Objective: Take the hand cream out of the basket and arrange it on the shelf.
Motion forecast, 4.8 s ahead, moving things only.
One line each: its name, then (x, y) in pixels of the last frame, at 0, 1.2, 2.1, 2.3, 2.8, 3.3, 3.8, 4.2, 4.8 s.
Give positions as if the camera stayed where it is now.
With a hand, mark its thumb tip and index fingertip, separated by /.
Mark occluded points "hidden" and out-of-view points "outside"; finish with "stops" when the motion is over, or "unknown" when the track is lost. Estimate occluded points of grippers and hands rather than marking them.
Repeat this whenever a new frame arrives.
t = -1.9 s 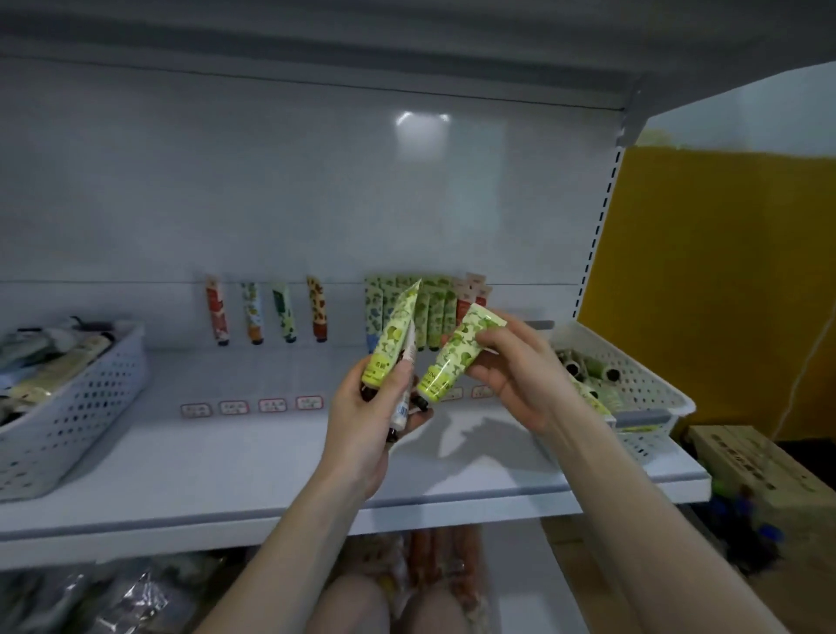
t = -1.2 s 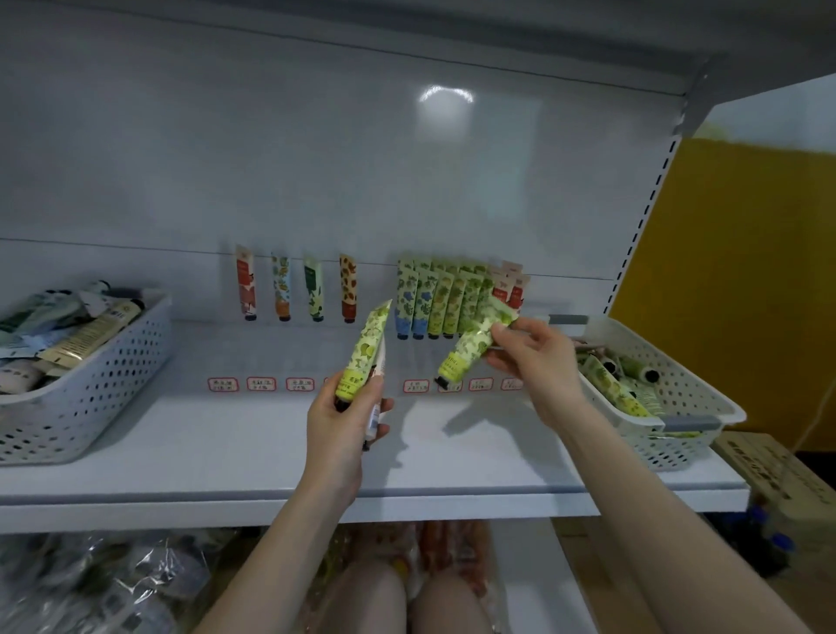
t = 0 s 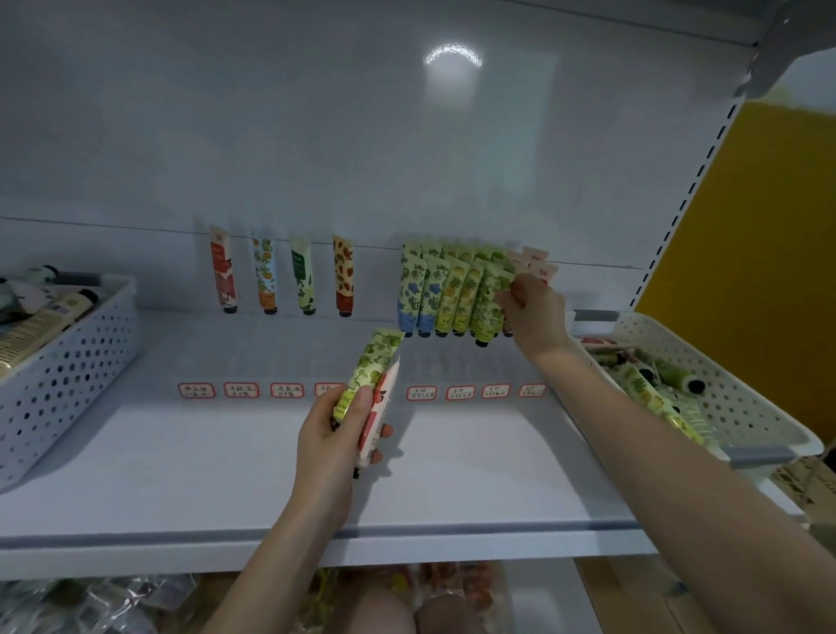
green patterned hand cream tube: (368, 373) (377, 365) (417, 356) (430, 368) (534, 295) (521, 302) (508, 314) stops
pink and red hand cream tube: (376, 413) (384, 408) (420, 411) (433, 422) (385, 410) (379, 402) stops
left hand: (367, 385)/(372, 381) (373, 386)/(381, 376) (410, 392)/(410, 360) (424, 400)/(422, 366) (409, 410)/(385, 387) (395, 395)/(386, 376) (393, 402)/(385, 383) (395, 404)/(390, 387) (390, 400)/(383, 381)
right hand: (503, 290)/(508, 306) (495, 295)/(500, 305) (465, 303)/(457, 321) (450, 337)/(452, 348) (553, 272)/(556, 283) (533, 281)/(535, 288) (510, 294)/(516, 309) (511, 294)/(516, 305) (523, 305)/(521, 315)

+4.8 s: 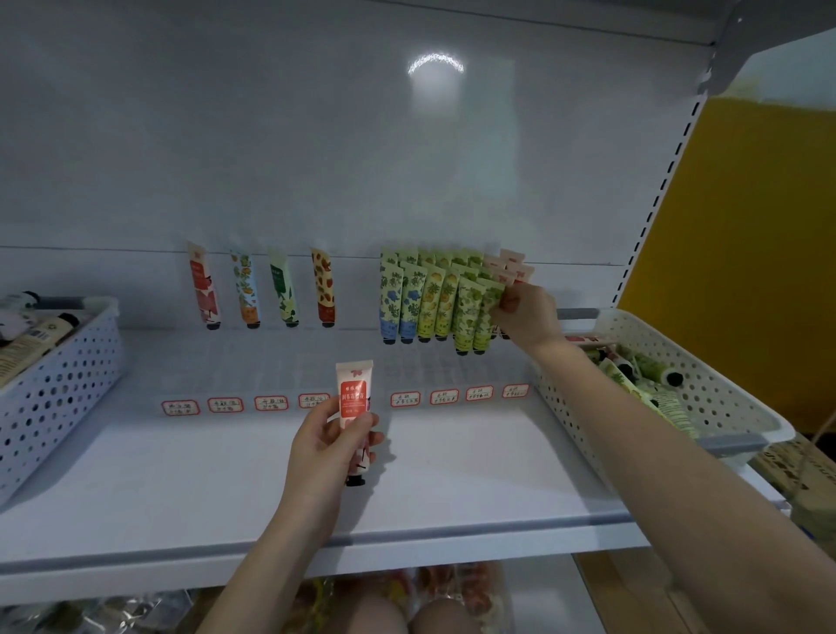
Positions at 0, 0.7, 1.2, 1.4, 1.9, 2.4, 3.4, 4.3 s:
pink and red hand cream tube: (355, 416) (406, 408) (436, 389) (497, 349) (542, 295) (511, 316) (510, 314) (518, 312)
left hand: (368, 408)/(361, 390) (419, 417)/(405, 385) (437, 429)/(432, 401) (453, 420)/(446, 393) (497, 449)/(466, 445) (500, 451)/(471, 440) (495, 446)/(472, 434) (637, 379)/(612, 374)
right hand: (501, 307)/(500, 317) (422, 356)/(423, 354) (443, 360)/(447, 366) (502, 323)/(509, 329) (551, 272)/(551, 279) (518, 293)/(527, 312) (518, 299)/(516, 311) (689, 370)/(697, 384)

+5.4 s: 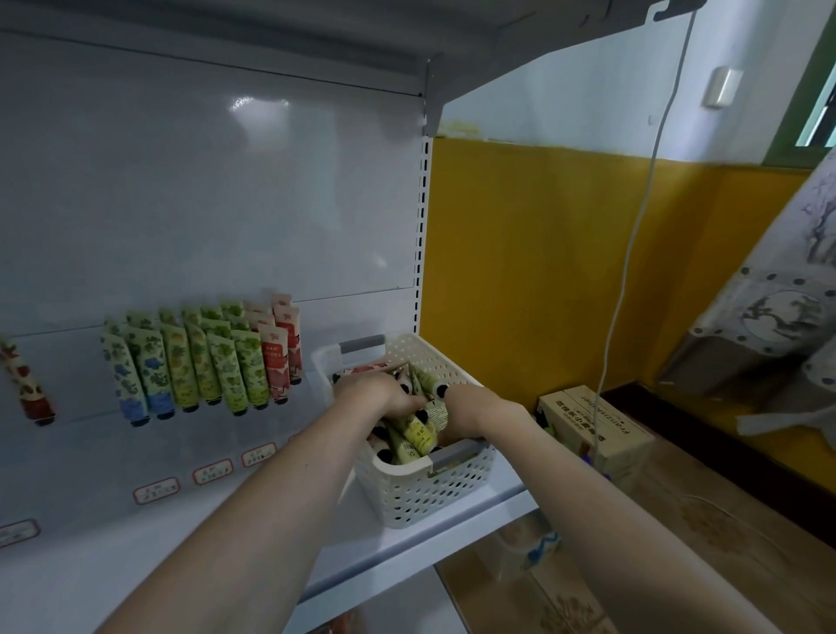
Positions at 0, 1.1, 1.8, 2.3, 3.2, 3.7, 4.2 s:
green and blue floral hand cream tube: hidden (426, 362) (138, 490) (83, 442) (90, 409) (90, 409) (80, 409)
yellow-green hand cream tube: hidden (314, 381) outside outside outside outside outside
green and blue floral hand cream tube: hidden (314, 302) (74, 489) outside outside outside outside
left hand: (431, 394)/(384, 401) (342, 332)/(329, 327) (140, 534)/(108, 493) outside outside outside outside
right hand: (437, 435)/(444, 414) (412, 351)/(431, 341) (156, 445)/(172, 460) (129, 424)/(141, 436) (127, 390)/(142, 409) (131, 387)/(136, 406) (106, 390)/(126, 391)

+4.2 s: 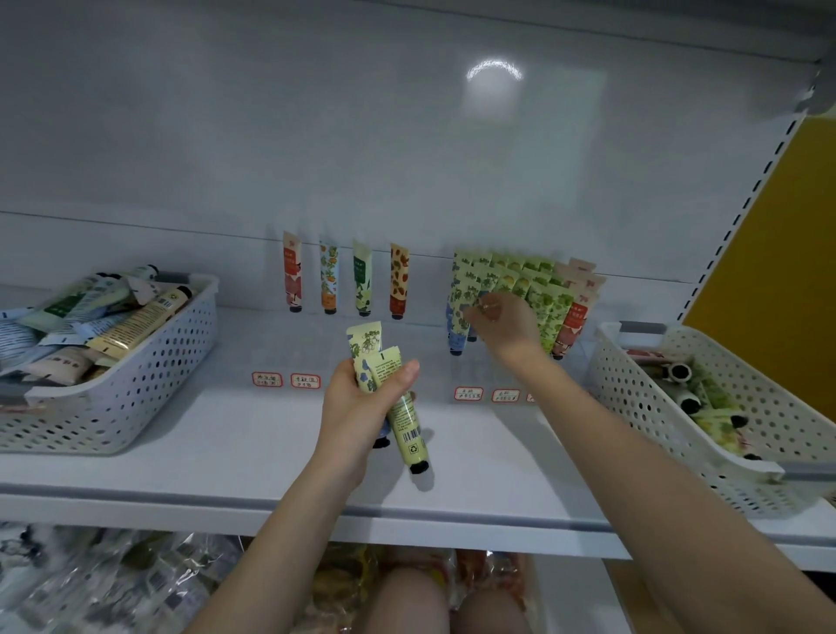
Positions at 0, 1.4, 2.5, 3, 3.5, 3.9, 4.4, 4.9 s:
yellow-green hand cream tube: (401, 410) (489, 397) (498, 315) (499, 314) (497, 331) stops
green and blue floral hand cream tube: (367, 366) (413, 373) (395, 383) (400, 386) (434, 388) (483, 383) (528, 343) (489, 309)
left hand: (415, 361)/(397, 361) (447, 370)/(429, 359) (410, 383)/(400, 367) (416, 384)/(404, 368) (447, 386)/(434, 364) (482, 413)/(477, 388) (480, 433)/(461, 394) (464, 447)/(441, 433)
right hand: (466, 307)/(471, 312) (483, 411)/(485, 404) (499, 324)/(511, 337) (500, 325)/(510, 335) (506, 306)/(501, 315) (496, 336)/(499, 347) (527, 328)/(539, 336) (492, 295)/(500, 304)

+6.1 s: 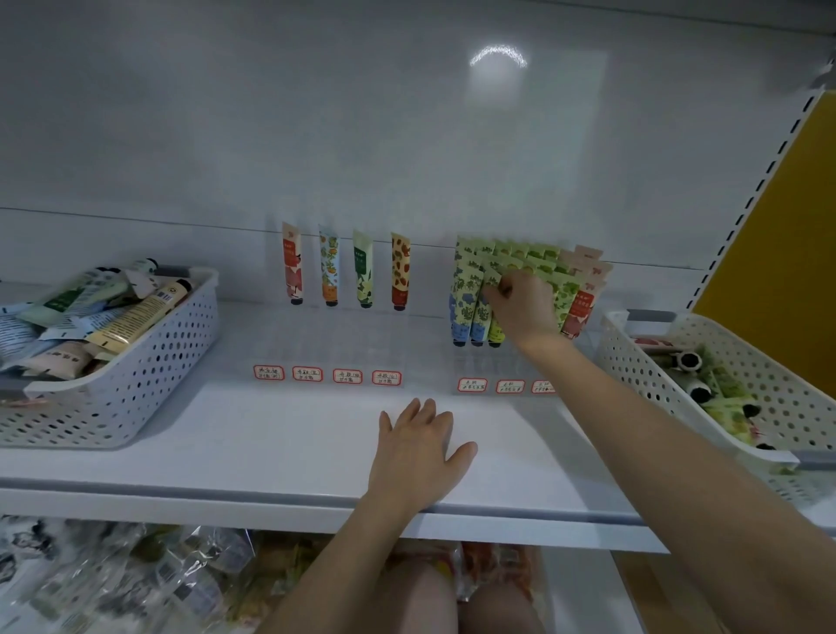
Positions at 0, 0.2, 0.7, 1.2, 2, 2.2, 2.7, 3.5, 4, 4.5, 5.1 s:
yellow-green hand cream tube: hidden hidden hidden hidden hidden hidden hidden (736, 406) (792, 335) (646, 332) (590, 351)
pink and red hand cream tube: hidden hidden hidden hidden hidden hidden hidden hidden (698, 274) (544, 310) (462, 349)
green and blue floral hand cream tube: hidden hidden hidden hidden hidden hidden hidden hidden (684, 326) (558, 382) (476, 408)
left hand: (468, 438)/(444, 433) (469, 439)/(444, 432) (469, 439)/(445, 429) (469, 437)/(447, 421) (536, 377)/(520, 362) (639, 369)/(610, 357) (742, 362)/(718, 355) (681, 376)/(678, 360) (714, 318)/(698, 316) (595, 380)/(571, 339) (504, 386)/(486, 366)
right hand: (492, 286)/(501, 304) (494, 282)/(503, 299) (494, 277)/(496, 280) (497, 279)/(497, 282) (654, 265)/(650, 273) (760, 347)/(763, 355) (744, 424)/(741, 420) (720, 429)/(723, 427) (770, 327)/(794, 312) (634, 332)/(635, 322) (588, 346)/(590, 346)

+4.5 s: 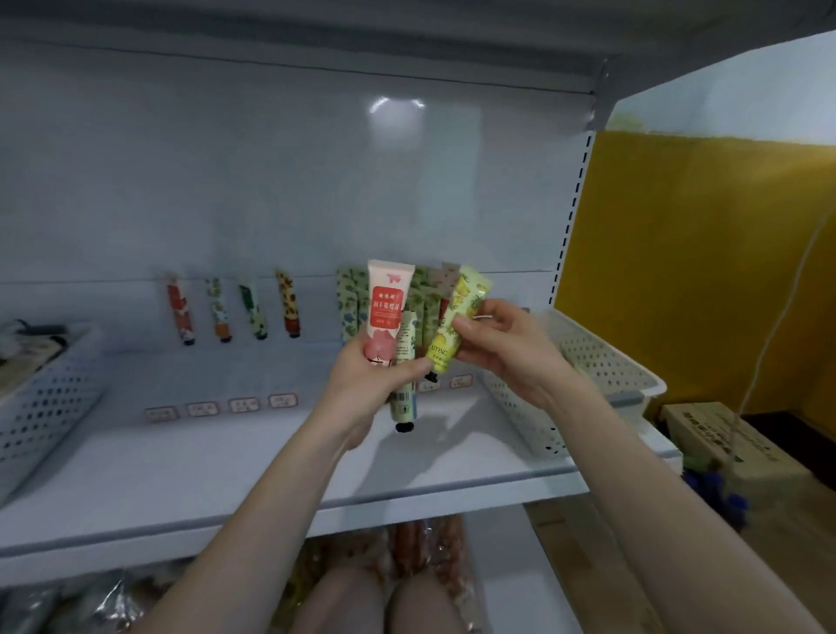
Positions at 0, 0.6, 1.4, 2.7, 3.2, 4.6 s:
yellow-green hand cream tube: (455, 322) (432, 345) (399, 317) (395, 318) (379, 308) (379, 308)
pink and red hand cream tube: (385, 316) (328, 359) (299, 364) (303, 356) (317, 341) (316, 379)
green and blue floral hand cream tube: (405, 373) (346, 407) (320, 399) (324, 391) (347, 373) (419, 363)
left hand: (429, 366)/(413, 336) (367, 384)/(351, 370) (334, 392)/(320, 372) (340, 384)/(326, 363) (361, 367)/(351, 347) (334, 383)/(332, 405)
right hand: (452, 324)/(455, 316) (435, 341)/(438, 341) (403, 314)/(407, 321) (401, 308)/(404, 315) (352, 328)/(352, 330) (425, 347)/(427, 351)

